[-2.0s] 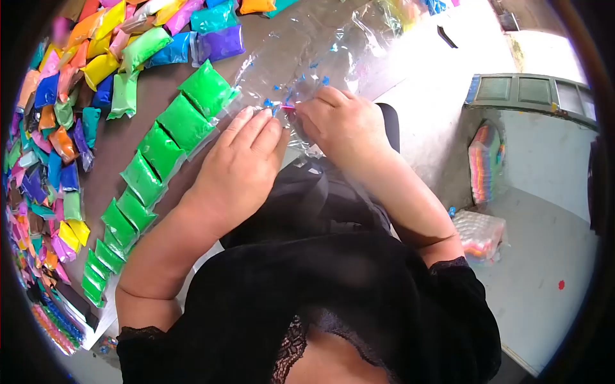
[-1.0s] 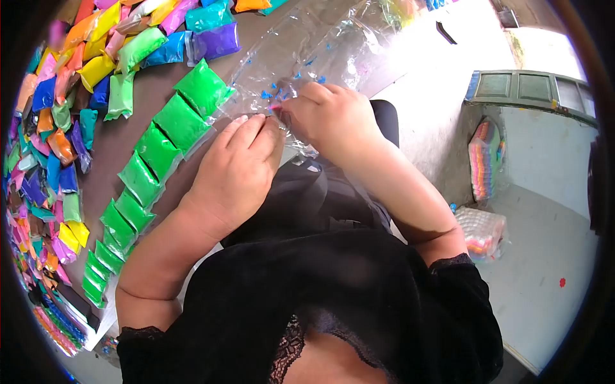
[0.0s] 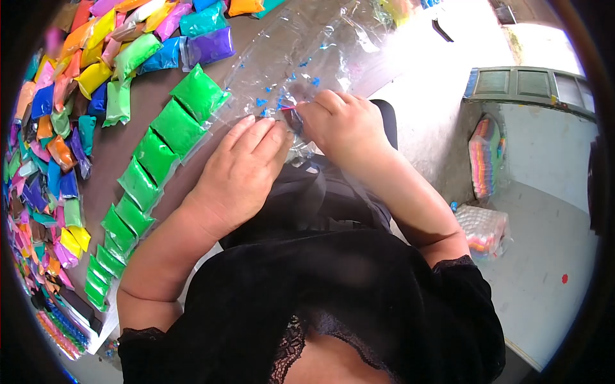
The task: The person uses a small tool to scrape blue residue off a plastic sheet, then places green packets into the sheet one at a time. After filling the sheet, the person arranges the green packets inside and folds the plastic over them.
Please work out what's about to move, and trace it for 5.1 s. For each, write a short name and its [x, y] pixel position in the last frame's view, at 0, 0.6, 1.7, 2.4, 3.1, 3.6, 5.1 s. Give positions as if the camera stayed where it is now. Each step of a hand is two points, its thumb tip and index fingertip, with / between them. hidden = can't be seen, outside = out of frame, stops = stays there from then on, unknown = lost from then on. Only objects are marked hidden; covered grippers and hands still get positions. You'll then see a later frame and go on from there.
clear plastic sheet with blue residue: [298, 69] [297, 69] [295, 72] [314, 79] [327, 63] [325, 68] [322, 68]
small pink scraping tool: [288, 108] [288, 118] [288, 102] [319, 108] [332, 70] [304, 83] [320, 59]
left hand: [271, 164]/[286, 135] [271, 164]/[287, 138] [274, 161]/[289, 139] [282, 157]/[301, 144] [301, 117]/[309, 95] [298, 117]/[301, 97] [297, 119]/[300, 97]
right hand: [306, 121]/[311, 119] [311, 132]/[302, 121] [306, 127]/[311, 121] [333, 122]/[336, 118] [346, 81]/[342, 75] [317, 95]/[318, 87] [337, 72]/[332, 67]

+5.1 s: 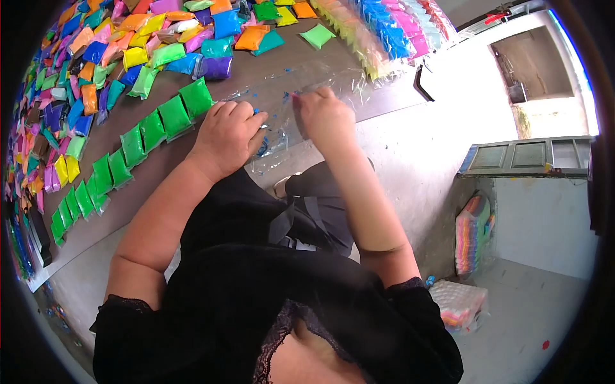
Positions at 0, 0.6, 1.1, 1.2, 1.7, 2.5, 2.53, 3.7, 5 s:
small pink scraping tool: [292, 95] [284, 111] [286, 105] [288, 103] [289, 100] [296, 112] [296, 112] [290, 112] [297, 109]
left hand: [258, 134]/[264, 117] [270, 129]/[283, 115] [272, 130]/[283, 118] [271, 131]/[283, 118] [271, 131]/[282, 117] [286, 110]/[285, 99] [286, 109]/[285, 100] [395, 117]/[426, 114] [274, 102]/[277, 100]
right hand: [303, 108]/[301, 104] [295, 120]/[293, 113] [298, 117]/[298, 113] [299, 115]/[300, 112] [300, 107]/[301, 105] [306, 120]/[306, 117] stops

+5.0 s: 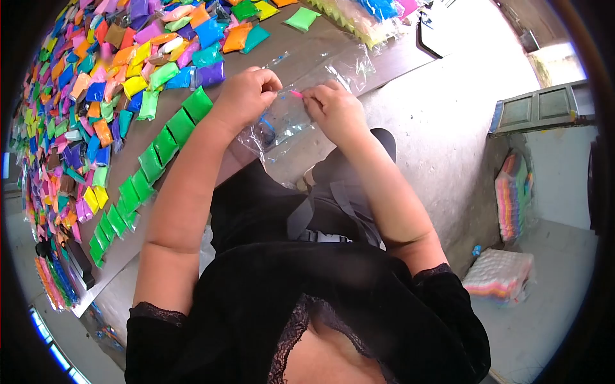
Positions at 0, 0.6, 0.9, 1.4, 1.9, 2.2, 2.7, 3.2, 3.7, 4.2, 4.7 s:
small pink scraping tool: [297, 94] [289, 98] [299, 90] [295, 94] [293, 95] [284, 103] [283, 104] [288, 101] [286, 105] [292, 97] [284, 91]
left hand: [272, 92]/[275, 90] [270, 127]/[274, 104] [270, 127]/[272, 103] stops
right hand: [308, 101]/[308, 97] [302, 108]/[299, 100] [307, 98]/[305, 92] [304, 99]/[307, 95] [298, 104]/[299, 99] [295, 108]/[293, 103] [295, 109]/[294, 107] [300, 113]/[299, 107] [297, 117]/[303, 115] [301, 106]/[304, 102] [295, 99]/[294, 94]

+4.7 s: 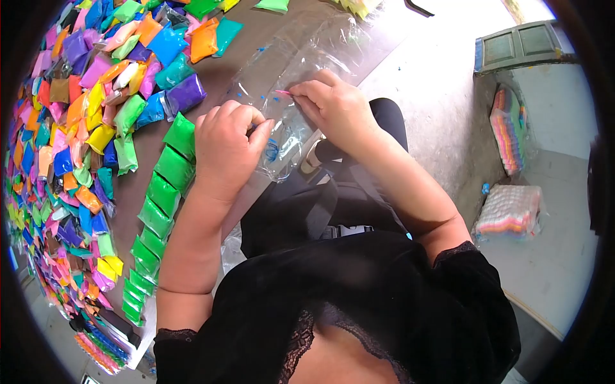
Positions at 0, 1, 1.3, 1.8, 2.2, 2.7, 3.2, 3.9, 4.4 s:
clear plastic sheet with blue residue: [293, 82] [281, 75] [282, 76] [284, 74] [276, 75] [274, 74] [259, 73] [264, 79] [262, 80]
small pink scraping tool: [283, 92] [286, 98] [297, 85] [297, 88] [281, 160] [277, 117] [277, 107] [267, 119] [266, 118]
left hand: [268, 125]/[256, 121] [259, 115]/[246, 86] [258, 114]/[249, 85] [262, 124]/[251, 83] [250, 125]/[262, 104] [266, 155]/[276, 132] [261, 156]/[271, 137] [267, 170]/[272, 147] [267, 171]/[274, 144]
right hand: [298, 99]/[296, 94] [300, 107]/[297, 98] [311, 89]/[310, 84] [315, 103]/[315, 93] [303, 165]/[297, 158] [292, 125]/[296, 117] [292, 115]/[293, 113] [290, 130]/[279, 120] [283, 127]/[287, 124]

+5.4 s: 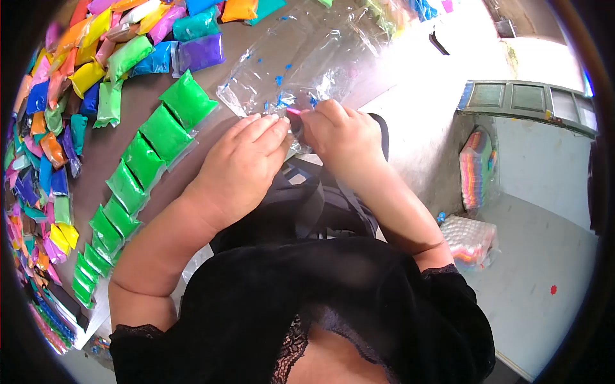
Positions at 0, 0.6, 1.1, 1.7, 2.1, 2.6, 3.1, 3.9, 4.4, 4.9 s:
clear plastic sheet with blue residue: [303, 67] [305, 68] [326, 77] [338, 74] [339, 66] [342, 45] [419, 55] [340, 87] [315, 77] [304, 79]
small pink scraping tool: [293, 111] [296, 115] [304, 127] [321, 127] [328, 124] [333, 124] [338, 135] [336, 69] [312, 86] [314, 71]
left hand: [277, 159]/[286, 136] [278, 154]/[287, 137] [288, 123]/[285, 98] [313, 127]/[303, 121] [312, 129]/[296, 123] [306, 95]/[309, 80] [363, 72]/[390, 74] [297, 131]/[304, 117] [295, 119]/[300, 101] [292, 118]/[302, 98]
right hand: [307, 128]/[311, 126] [313, 128]/[320, 126] [315, 139]/[324, 137] [334, 137]/[334, 129] [339, 137]/[339, 128] [343, 136]/[344, 128] [347, 146]/[346, 140] [339, 75]/[340, 74] [323, 96]/[323, 89] [315, 78]/[314, 74]

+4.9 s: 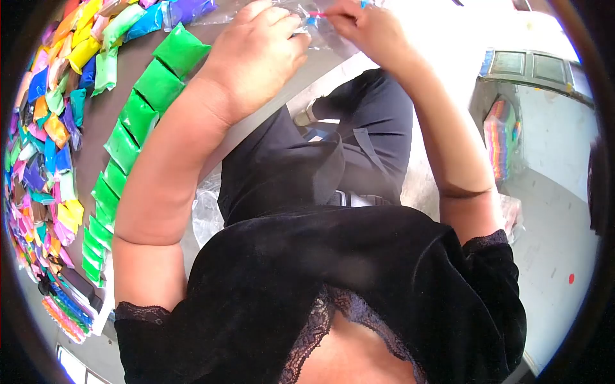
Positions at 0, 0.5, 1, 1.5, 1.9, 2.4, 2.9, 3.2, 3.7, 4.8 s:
clear plastic sheet with blue residue: [303, 14] [298, 8] [299, 7] [301, 6] [311, 24] [319, 23] [319, 16] [308, 9] outside [320, 51]
small pink scraping tool: [317, 14] [316, 22] [315, 22] [313, 29] [323, 34] [320, 32] [323, 15] outside [317, 29] [303, 30]
left hand: [294, 56]/[304, 35] [295, 57]/[304, 36] [293, 57]/[300, 37] [296, 54]/[304, 37] [298, 64]/[305, 54] [302, 70]/[311, 56] [305, 75]/[313, 58] [311, 77]/[325, 63] [315, 77]/[331, 61] [272, 63]/[284, 48]
right hand: [319, 21]/[318, 18] [324, 25]/[324, 21] [320, 26]/[324, 22] [326, 40]/[321, 29] [342, 39]/[346, 37] [335, 41]/[342, 40] [350, 25]/[346, 12] outside [335, 35]/[332, 34] [322, 44]/[320, 38]

